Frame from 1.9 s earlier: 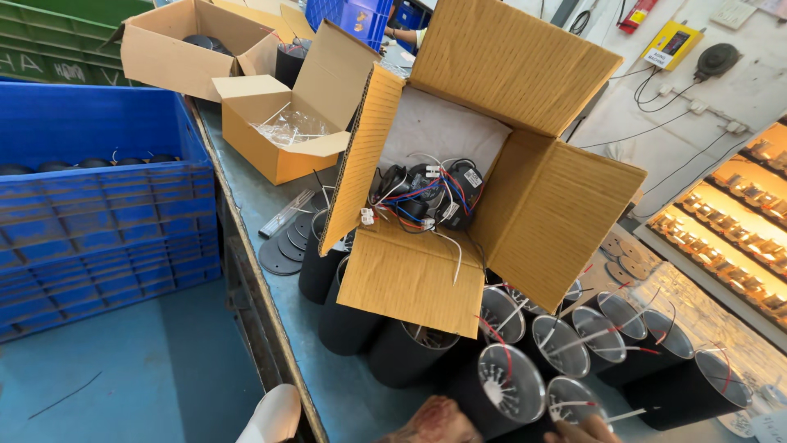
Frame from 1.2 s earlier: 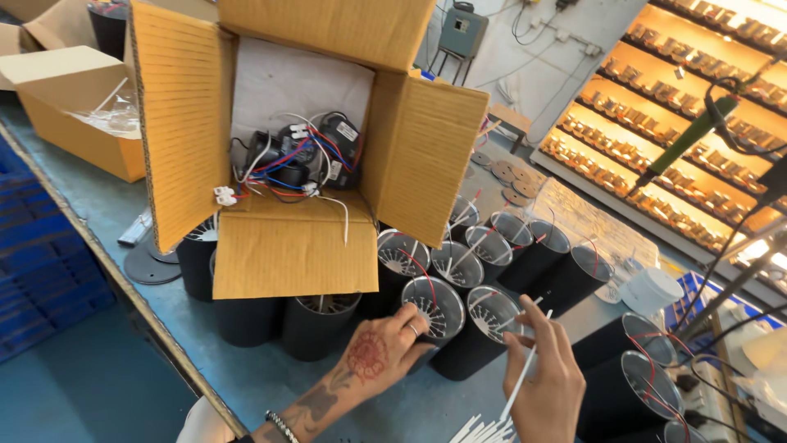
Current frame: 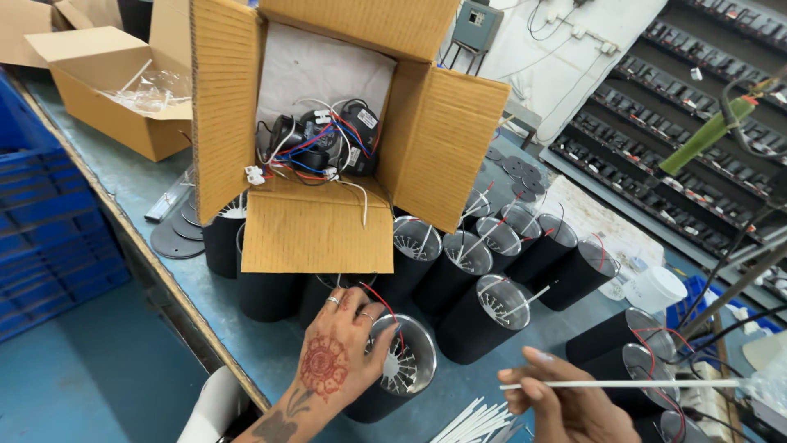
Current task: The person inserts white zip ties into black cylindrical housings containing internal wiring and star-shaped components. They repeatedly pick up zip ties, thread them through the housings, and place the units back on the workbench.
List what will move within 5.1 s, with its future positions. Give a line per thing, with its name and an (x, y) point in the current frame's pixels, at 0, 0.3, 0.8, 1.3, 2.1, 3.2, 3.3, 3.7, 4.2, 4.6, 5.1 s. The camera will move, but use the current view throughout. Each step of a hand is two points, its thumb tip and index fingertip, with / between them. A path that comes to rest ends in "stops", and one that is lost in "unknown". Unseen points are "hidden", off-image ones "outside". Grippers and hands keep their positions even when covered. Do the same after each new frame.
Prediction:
black cylindrical housing: (391, 367) (392, 367) (385, 361) (385, 359) (401, 349) (397, 356) (398, 356) (396, 352) stops
white tie sleeve: (619, 384) (544, 363) (548, 309) (549, 311) (498, 318) (436, 324) (426, 319) (425, 327) (416, 324) stops
white tie sleeve: hidden hidden hidden hidden hidden hidden hidden hidden (443, 416) (429, 437) (419, 397)
left hand: (390, 333)/(379, 319) (406, 327)/(392, 306) (441, 338)/(456, 328) (442, 332)/(455, 320) (418, 347)/(415, 339) (397, 346)/(408, 328) (391, 340)/(408, 317) (379, 332)/(406, 299) outside/(424, 436) outside (372, 416)/(371, 412)
right hand: (535, 372)/(535, 350) (485, 343)/(479, 318) (496, 321)/(497, 300) (493, 317)/(495, 294) (454, 330)/(453, 319) (415, 338)/(419, 327) (408, 342)/(409, 331) (418, 338)/(427, 334) (451, 341)/(463, 309) (473, 355)/(484, 328) (452, 395)/(458, 379)

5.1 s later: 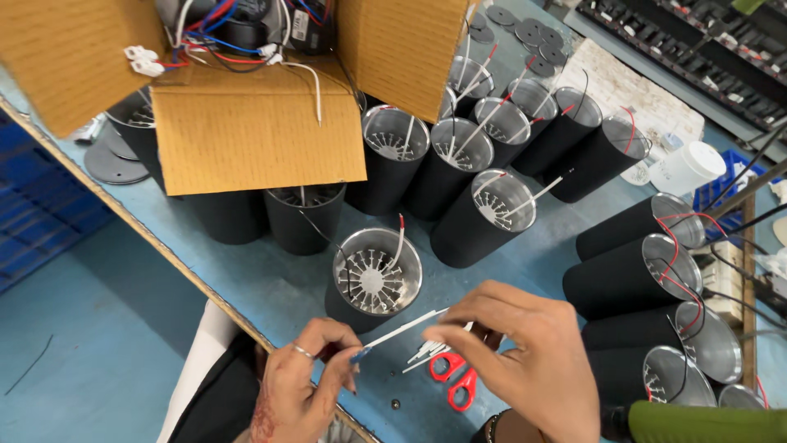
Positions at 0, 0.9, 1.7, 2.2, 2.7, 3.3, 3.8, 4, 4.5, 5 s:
white tie sleeve: (400, 331) (505, 287) (495, 268) (453, 263) (445, 266) (436, 257) (433, 243) (419, 259) (418, 260) (407, 265)
left hand: (351, 350)/(350, 346) (335, 240)/(347, 231) (391, 293)/(405, 265) (401, 292)/(401, 271) (358, 283)/(361, 271) (354, 294)/(362, 288) (353, 296)/(357, 281) (354, 290)/(357, 278) (350, 299)/(356, 289) (343, 304)/(356, 255)
right hand: (431, 331)/(440, 312) (499, 278)/(468, 271) (447, 269)/(458, 254) (420, 272)/(427, 258) (408, 268)/(407, 254) (400, 261)/(396, 258) (407, 255)/(404, 253) (389, 269)/(385, 263) (383, 274)/(377, 265) (375, 278)/(376, 266)

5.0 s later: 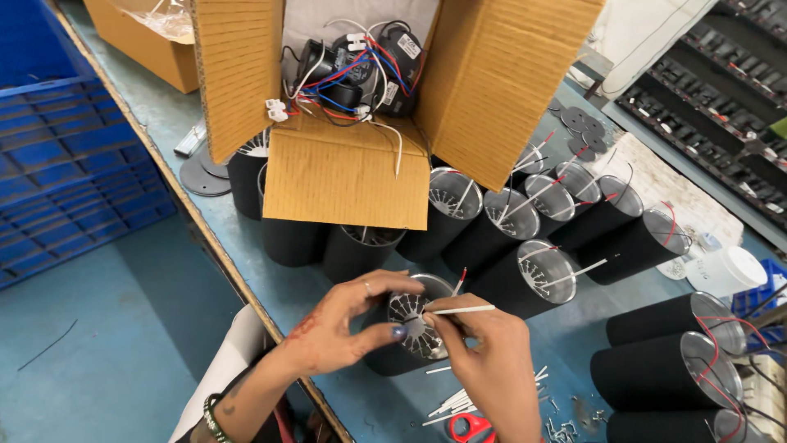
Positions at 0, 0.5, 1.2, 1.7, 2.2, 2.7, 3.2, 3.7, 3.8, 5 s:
black cylindrical housing: (409, 326) (416, 322) (413, 318) (415, 318) (404, 329) (401, 344) (404, 339) (414, 315) (416, 317) (421, 254)
black cylindrical housing: (664, 372) (664, 372) (664, 372) (664, 372) (664, 372) (664, 372) (664, 372) (664, 372) (664, 372) (680, 343)
white tie sleeve: (460, 310) (455, 313) (420, 302) (417, 301) (415, 327) (415, 326) (382, 334) hidden hidden hidden
left hand: (401, 337)/(417, 293) (412, 369)/(402, 312) (404, 361)/(411, 300) (408, 359)/(407, 306) (393, 377)/(394, 336) (390, 390)/(384, 361) (387, 388)/(386, 354) (401, 361)/(394, 303) (409, 361)/(401, 299) (582, 313)/(576, 290)
right hand: (431, 318)/(432, 306) (436, 314)/(434, 305) (418, 322)/(414, 311) (418, 327)/(414, 314) (405, 333)/(406, 323) (418, 341)/(413, 334) (393, 348)/(392, 345) (567, 323)/(572, 312) (597, 331)/(603, 322) (674, 345)/(716, 353)

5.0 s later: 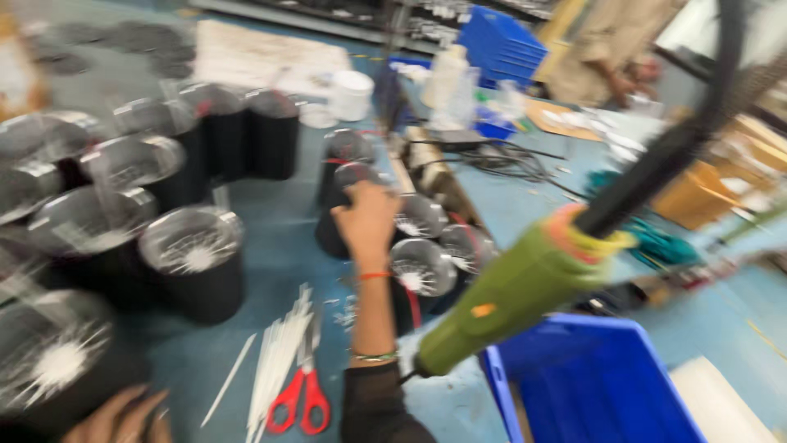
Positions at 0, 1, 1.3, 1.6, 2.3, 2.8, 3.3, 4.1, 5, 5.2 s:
black cylindrical housing: (55, 363) (25, 384) stops
black cylindrical housing: (348, 212) outside outside outside outside outside outside outside outside outside
white tie sleeve: (229, 379) (229, 379) (229, 379) (223, 393) (101, 377) (125, 360) (105, 382) (107, 387) outside outside
left hand: (283, 247)/(262, 233) outside outside outside outside outside outside outside outside outside
right hand: (358, 208)/(381, 190) outside/(63, 424) (216, 359)/(208, 358) (233, 367)/(230, 367) (103, 429)/(77, 393) (100, 402)/(84, 398) (76, 425)/(60, 416) (72, 438)/(70, 421) outside outside

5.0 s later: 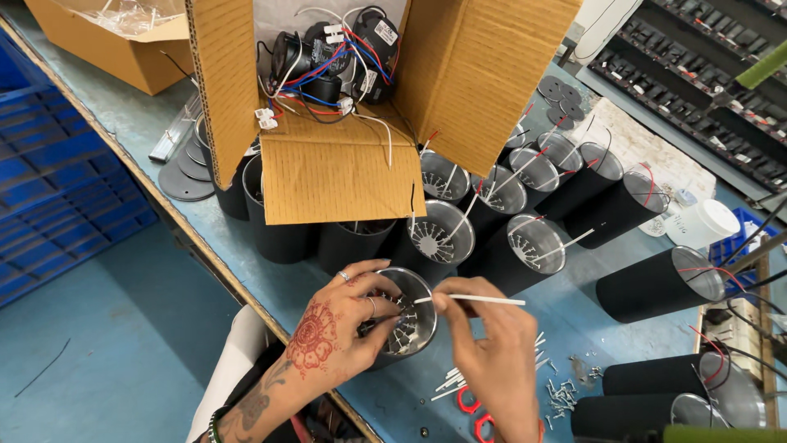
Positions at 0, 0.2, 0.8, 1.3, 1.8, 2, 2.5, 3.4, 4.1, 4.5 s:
black cylindrical housing: (393, 316) (393, 319) (390, 322) (385, 328) (382, 327) (384, 326) (403, 341) (391, 337) (385, 325) (390, 330)
white tie sleeve: (471, 298) (473, 299) (446, 321) (450, 310) (425, 322) (423, 329) (402, 362) (406, 357) (413, 345) (413, 345)
left hand: (390, 327)/(397, 316) (393, 322)/(401, 313) (376, 321)/(383, 314) (379, 315)/(384, 310) (381, 320)/(386, 310) (366, 315)/(405, 291) (376, 342)/(415, 283) (361, 327)/(392, 273) (357, 305)/(385, 268) (362, 315)/(361, 274)
right hand: (438, 298)/(440, 292) (446, 298)/(449, 292) (418, 312)/(417, 304) (411, 312)/(413, 306) (398, 328)/(398, 321) (399, 334)/(398, 326) (394, 366)/(388, 357) (398, 361)/(394, 357) (484, 309)/(484, 296) (491, 365)/(481, 349)

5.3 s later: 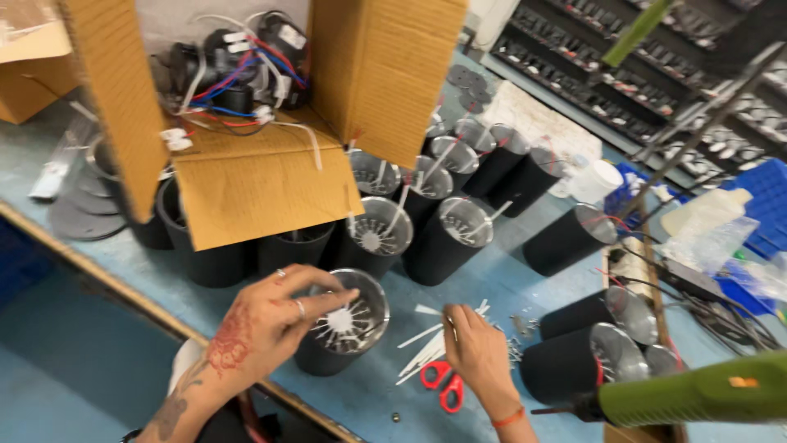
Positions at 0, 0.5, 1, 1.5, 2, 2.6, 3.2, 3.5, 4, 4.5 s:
white tie sleeve: (433, 311) (489, 295) (449, 278) (484, 281) (446, 284) (458, 284) (448, 286) (443, 283) (453, 283) (437, 286)
left hand: (317, 314)/(350, 290) (372, 305)/(383, 290) (343, 311)/(353, 298) (377, 308)/(394, 292) (364, 311)/(373, 293) (329, 306)/(337, 295) (335, 309)/(344, 295) (361, 309)/(371, 295) (374, 305)/(384, 292) (360, 311)/(364, 286)
right hand: (443, 322)/(445, 314) (459, 296)/(460, 285) (434, 300)/(433, 294) (430, 292)/(428, 281) (407, 297)/(409, 289) (425, 299)/(425, 294) (434, 307)/(430, 300) (420, 299)/(422, 295) (403, 292)/(402, 281) (390, 294)/(393, 286)

